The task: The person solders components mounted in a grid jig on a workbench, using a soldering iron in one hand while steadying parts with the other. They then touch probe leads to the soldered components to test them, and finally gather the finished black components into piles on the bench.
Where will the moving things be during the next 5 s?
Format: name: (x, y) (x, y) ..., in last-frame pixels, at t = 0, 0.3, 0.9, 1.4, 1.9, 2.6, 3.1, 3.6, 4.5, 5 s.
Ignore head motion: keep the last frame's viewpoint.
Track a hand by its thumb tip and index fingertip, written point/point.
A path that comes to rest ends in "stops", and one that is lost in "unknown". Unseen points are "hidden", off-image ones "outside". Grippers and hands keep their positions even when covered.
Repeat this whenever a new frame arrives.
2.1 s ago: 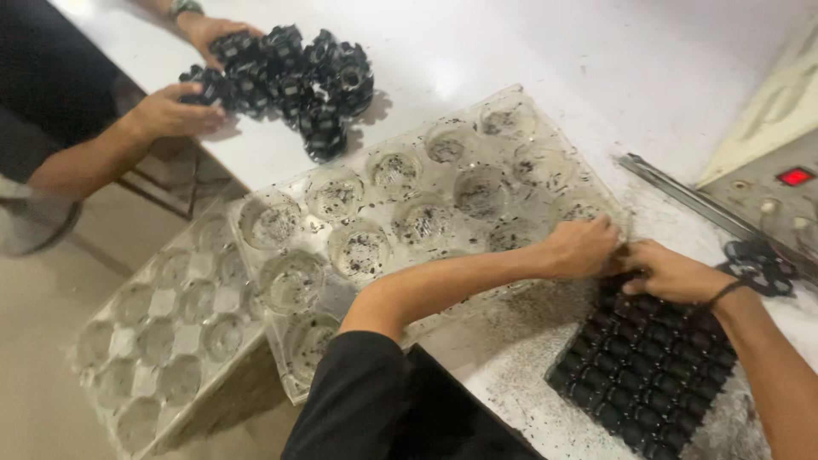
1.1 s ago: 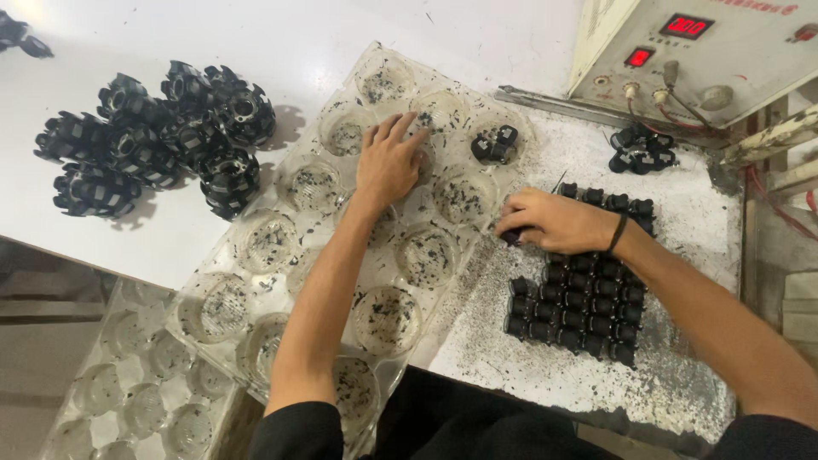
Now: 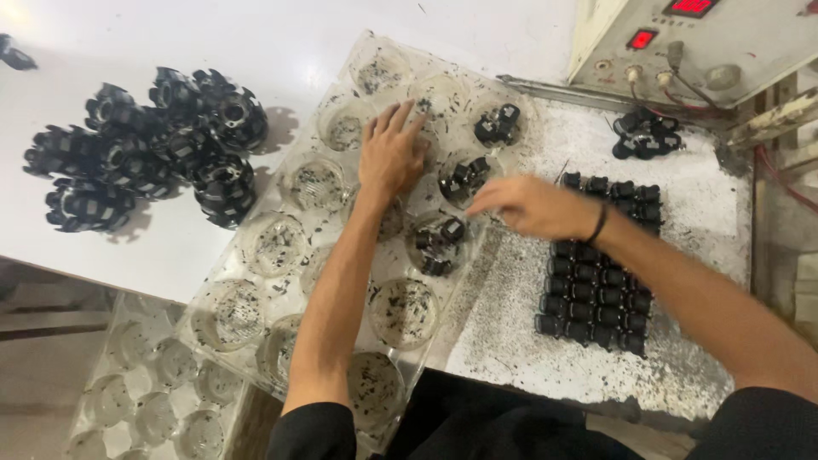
bunch of small black components: (567, 192) (569, 205) (434, 95) stops
bunch of small black components: hidden hidden hidden (450, 179) (409, 149) stops
bunch of small black components: hidden hidden hidden (554, 309) (546, 319) (380, 210) stops
bunch of small black components: hidden hidden hidden hidden hidden hidden (521, 145) (374, 76) stops
bunch of small black components: hidden hidden hidden hidden hidden hidden hidden hidden (543, 317) (326, 180)
left hand: (421, 146)/(424, 113) (414, 143)/(412, 131) (409, 142)/(407, 138) (405, 136)/(400, 135) (388, 129)/(383, 133) (374, 120)/(373, 114) (395, 127)/(386, 109) (399, 128)/(382, 96) (544, 327)/(557, 278) (361, 190)/(330, 174)
right hand: (505, 221)/(477, 219) (571, 214)/(546, 207) (544, 181)/(511, 192) (460, 184)/(446, 173) (549, 341)/(530, 312) (505, 205)/(482, 201) (523, 164)/(500, 148) (536, 169)/(503, 182) (432, 122)/(409, 130) (621, 224)/(594, 219)

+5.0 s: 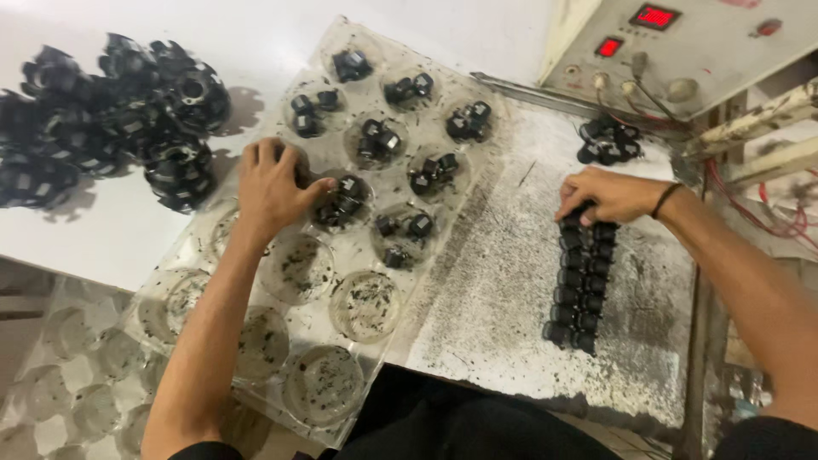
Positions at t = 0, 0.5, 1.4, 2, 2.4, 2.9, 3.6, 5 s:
clear plastic tray with round pockets: (336, 208) (345, 199) (356, 146) (333, 164) (333, 164) (333, 164) (333, 164) (353, 49)
bunch of small black components: (291, 166) hidden hidden (280, 143) stops
bunch of small black components: (575, 217) (375, 296) (395, 234) stops
bunch of small black components: hidden hidden (363, 219) (331, 213) stops
bunch of small black components: hidden hidden (594, 216) (608, 208) outside stops
bunch of small black components: hidden hidden (567, 330) (567, 330) (580, 336) (582, 327) (326, 275) outside
bunch of small black components: hidden hidden hidden (593, 262) (593, 262) (583, 250) hidden outside
left hand: (329, 179)/(298, 160) (334, 166)/(289, 160) (343, 118)/(303, 112) (437, 228)/(420, 211) (553, 392)/(584, 361) (570, 367)/(583, 313) (404, 310)/(371, 275) (344, 200)/(316, 136)
right hand: (581, 225)/(557, 219) (437, 272)/(404, 281) (411, 216)/(382, 214) (598, 228)/(581, 213) (476, 285)/(440, 290) (581, 273)/(561, 253) (530, 331)/(514, 293) (482, 172)/(490, 141)

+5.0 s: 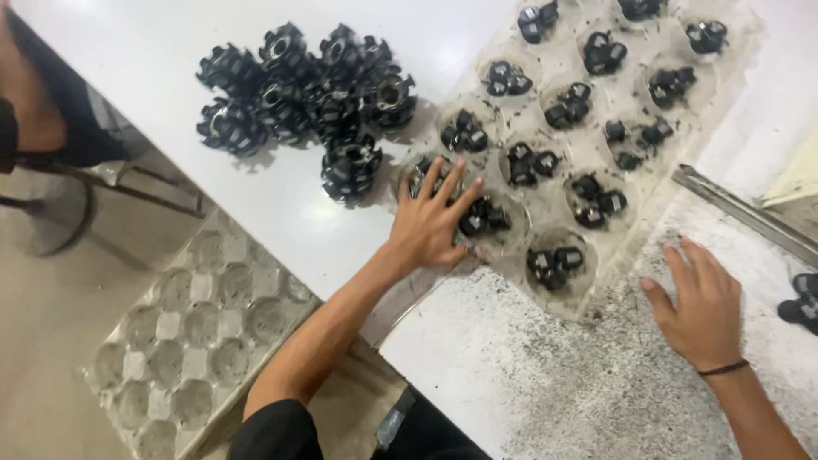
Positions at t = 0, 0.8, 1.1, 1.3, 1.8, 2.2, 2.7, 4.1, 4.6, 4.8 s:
clear plastic tray with round pockets: (569, 115) outside outside stops
cluster of loose black components: (801, 304) (815, 289) (731, 242) (653, 199) (474, 73) stops
large bunch of stacked black stators: (358, 109) (358, 109) (358, 109) (358, 109) (357, 101) (366, 104) (452, 155) (539, 216) stops
small bunch of stacked black stators: (253, 92) (253, 92) (253, 92) (253, 92) (253, 92) (253, 92) (253, 92) (388, 148) (445, 175) (445, 172)
black toothed stator ring: hidden hidden hidden hidden hidden hidden hidden (603, 223) (617, 221) (661, 250)
left hand: (479, 247)/(482, 178) (612, 52)/outside (520, 183)/(520, 120) (415, 147)/(395, 88) (389, 103)/(340, 55) (393, 95)/(370, 70) (475, 149)/(454, 137) (441, 155)/(403, 129) (521, 246)/(507, 191) (510, 325)/(527, 272)
right hand: (644, 281)/(670, 250) (796, 277)/outside (702, 238)/(745, 221) (628, 202)/(645, 185) (434, 113)/(423, 93) outside/(299, 438) (515, 422)/(495, 396) (430, 359)/(420, 325) (584, 248)/(624, 185) (629, 278)/(666, 247)

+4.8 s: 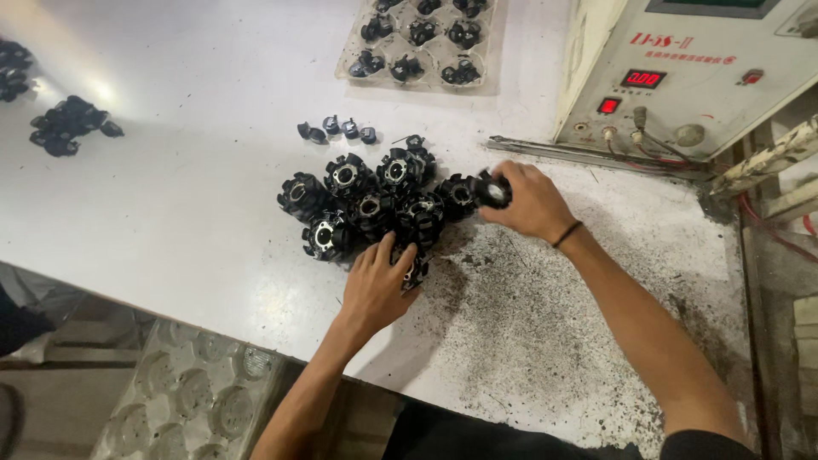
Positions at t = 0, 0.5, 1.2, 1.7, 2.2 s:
black toothed stator ring: (492, 190) (611, 235) (684, 195) stops
black toothed stator ring: (406, 268) (616, 317) (679, 241) (683, 238) (685, 236)
black toothed stator ring: (458, 195) (458, 195) (458, 195) (458, 195) (629, 293)
left hand: (418, 289)/(408, 242) (615, 329)/(621, 289) (675, 219)/(679, 200) (518, 220)/(527, 171) (632, 311)/(637, 276)
right hand: (486, 220)/(499, 189) (633, 296)/(633, 273) (655, 262)/(679, 260) (663, 281)/(692, 257) (674, 263)/(687, 250)

